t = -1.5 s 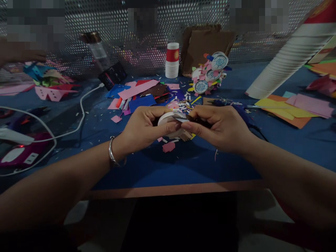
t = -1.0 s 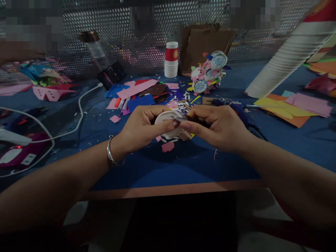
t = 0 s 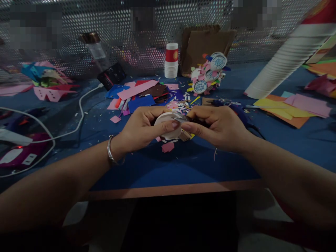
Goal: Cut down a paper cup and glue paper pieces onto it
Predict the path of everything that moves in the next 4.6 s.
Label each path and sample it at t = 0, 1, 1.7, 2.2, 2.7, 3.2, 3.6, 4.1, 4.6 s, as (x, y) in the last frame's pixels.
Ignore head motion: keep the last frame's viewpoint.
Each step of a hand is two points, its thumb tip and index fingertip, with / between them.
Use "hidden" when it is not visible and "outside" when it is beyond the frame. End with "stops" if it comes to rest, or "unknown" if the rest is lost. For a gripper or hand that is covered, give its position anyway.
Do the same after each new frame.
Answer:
cut-down white paper cup base: (168, 125) (168, 128) (166, 133) (173, 137) (179, 136) (161, 113) (174, 118) (181, 120) (173, 110)
small dark metal snips: (189, 119) (189, 119) (189, 122) (193, 122) (204, 109) (229, 84) (205, 107) (206, 106) (196, 103)
left hand: (190, 127)/(177, 129) (187, 129)/(180, 131) (189, 138)/(180, 141) (193, 142)/(181, 141) (203, 121)/(186, 139) (171, 96)/(166, 113) (176, 108)/(182, 108) (180, 109)/(174, 115) (179, 126)/(172, 100)
right hand: (177, 126)/(192, 133) (177, 128)/(190, 134) (179, 133)/(195, 140) (175, 133)/(189, 132) (186, 126)/(194, 125) (200, 96)/(212, 101) (186, 108)/(198, 113) (184, 107)/(195, 116) (193, 100)/(189, 110)

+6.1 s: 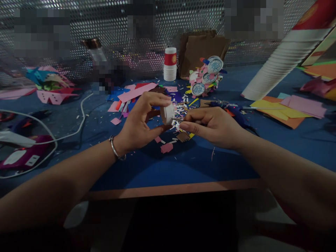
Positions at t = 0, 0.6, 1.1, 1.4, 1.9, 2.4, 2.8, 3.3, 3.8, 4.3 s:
cut-down white paper cup base: (167, 113) (165, 121) (165, 113) (164, 112) (166, 114) (166, 115) (167, 117) (168, 117) (165, 118) (165, 117)
left hand: (172, 131)/(171, 106) (170, 134)/(168, 114) (167, 127)/(170, 105) (164, 127)/(170, 105) (163, 127)/(172, 106) (164, 128)/(173, 106) (168, 130)/(174, 107) (171, 132)/(174, 110) (164, 125)/(174, 110) (174, 129)/(171, 110)
right hand: (176, 129)/(191, 134) (177, 126)/(192, 132) (175, 123)/(193, 129) (174, 123)/(189, 130) (175, 125)/(187, 133) (176, 122)/(192, 133) (176, 123)/(192, 132) (176, 126)/(189, 135) (175, 128)/(193, 134) (176, 119)/(191, 127)

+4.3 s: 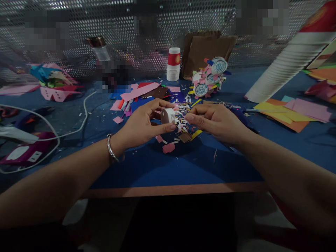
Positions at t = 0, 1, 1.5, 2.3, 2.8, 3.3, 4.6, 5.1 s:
cut-down white paper cup base: (168, 117) (172, 123) (176, 125) (177, 125) (169, 114) (170, 117) (174, 126) (176, 121)
small dark metal snips: (196, 115) (193, 118) (197, 119) (197, 120) (188, 113) (191, 118) (195, 120) (195, 111)
left hand: (177, 129)/(175, 110) (182, 135)/(176, 117) (188, 139)/(177, 120) (190, 138)/(179, 122) (184, 125)/(168, 107) (187, 129)/(165, 112) (182, 131)/(175, 124) (186, 125)/(171, 118)
right hand: (179, 119)/(194, 128) (177, 124)/(187, 126) (174, 124)/(188, 127) (178, 123)/(185, 124) (183, 114)/(183, 119) (177, 122)/(185, 125) (171, 130)/(184, 127) (181, 116)/(191, 122)

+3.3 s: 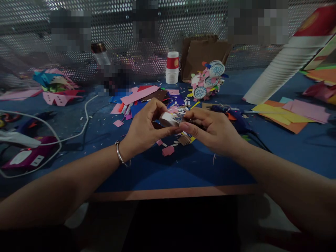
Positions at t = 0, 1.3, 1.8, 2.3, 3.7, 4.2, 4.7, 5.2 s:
cut-down white paper cup base: (169, 120) (173, 129) (174, 125) (170, 119) (168, 123) stops
small dark metal snips: (189, 121) (193, 124) (193, 115) (188, 118) (184, 125) stops
left hand: (186, 132)/(164, 116) (181, 134)/(174, 127) (185, 129)/(170, 121) (177, 125)/(167, 118) (177, 131)/(168, 122) (178, 131)/(168, 123) (177, 131)/(170, 124) (177, 132)/(170, 126)
right hand: (176, 125)/(184, 128) (170, 134)/(183, 130) (179, 120)/(190, 125) (180, 123)/(190, 129) (178, 129)/(189, 140) (180, 132)/(197, 140) (178, 130)/(193, 140) (180, 133)/(196, 141)

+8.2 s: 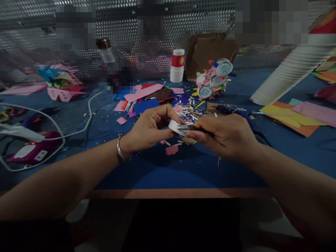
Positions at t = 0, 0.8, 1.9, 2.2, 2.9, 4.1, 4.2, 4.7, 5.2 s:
cut-down white paper cup base: (176, 127) (179, 128) (178, 118) (180, 116) (176, 121) (173, 123) (173, 123) (178, 124) (179, 127)
small dark metal snips: (192, 127) (194, 125) (194, 117) (194, 117) (199, 120) (195, 123) (195, 123) (198, 126) (200, 127)
left hand: (186, 134)/(176, 126) (184, 136)/(173, 126) (179, 121)/(177, 122) (174, 124)/(180, 122) (184, 132)/(174, 106) (184, 125)/(173, 117) (186, 126)/(173, 118) (193, 134)/(171, 123) (193, 132)/(174, 123)
right hand: (185, 135)/(199, 139) (187, 133)/(199, 136) (182, 125)/(190, 132) (180, 126)/(189, 129) (186, 126)/(192, 129) (180, 128)/(188, 129) (181, 128)/(190, 129) (182, 130)/(195, 133) (185, 133)/(200, 137)

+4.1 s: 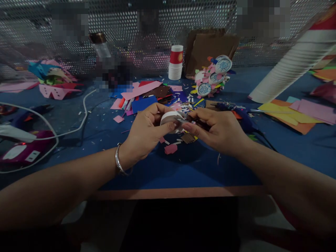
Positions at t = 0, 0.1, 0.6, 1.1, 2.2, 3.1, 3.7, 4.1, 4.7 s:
cut-down white paper cup base: (172, 121) (172, 121) (177, 122) (179, 125) (177, 128) (177, 129) (173, 120) (174, 120) (176, 120)
small dark metal snips: (194, 121) (195, 121) (198, 124) (200, 125) (199, 124) (197, 123) (208, 107) (201, 111) (200, 113)
left hand: (184, 124)/(172, 115) (186, 124)/(172, 116) (193, 132)/(170, 121) (193, 130)/(173, 121) (189, 128)/(169, 122) (191, 128)/(171, 123) (180, 116)/(167, 114) (185, 126)/(169, 114) (185, 127)/(177, 113)
right hand: (180, 126)/(188, 127) (181, 126)/(189, 128) (182, 129)/(195, 131) (184, 131)/(200, 136) (186, 130)/(204, 137) (187, 130)/(204, 138) (189, 110)/(201, 113) (184, 120)/(194, 114) (183, 122)/(186, 110)

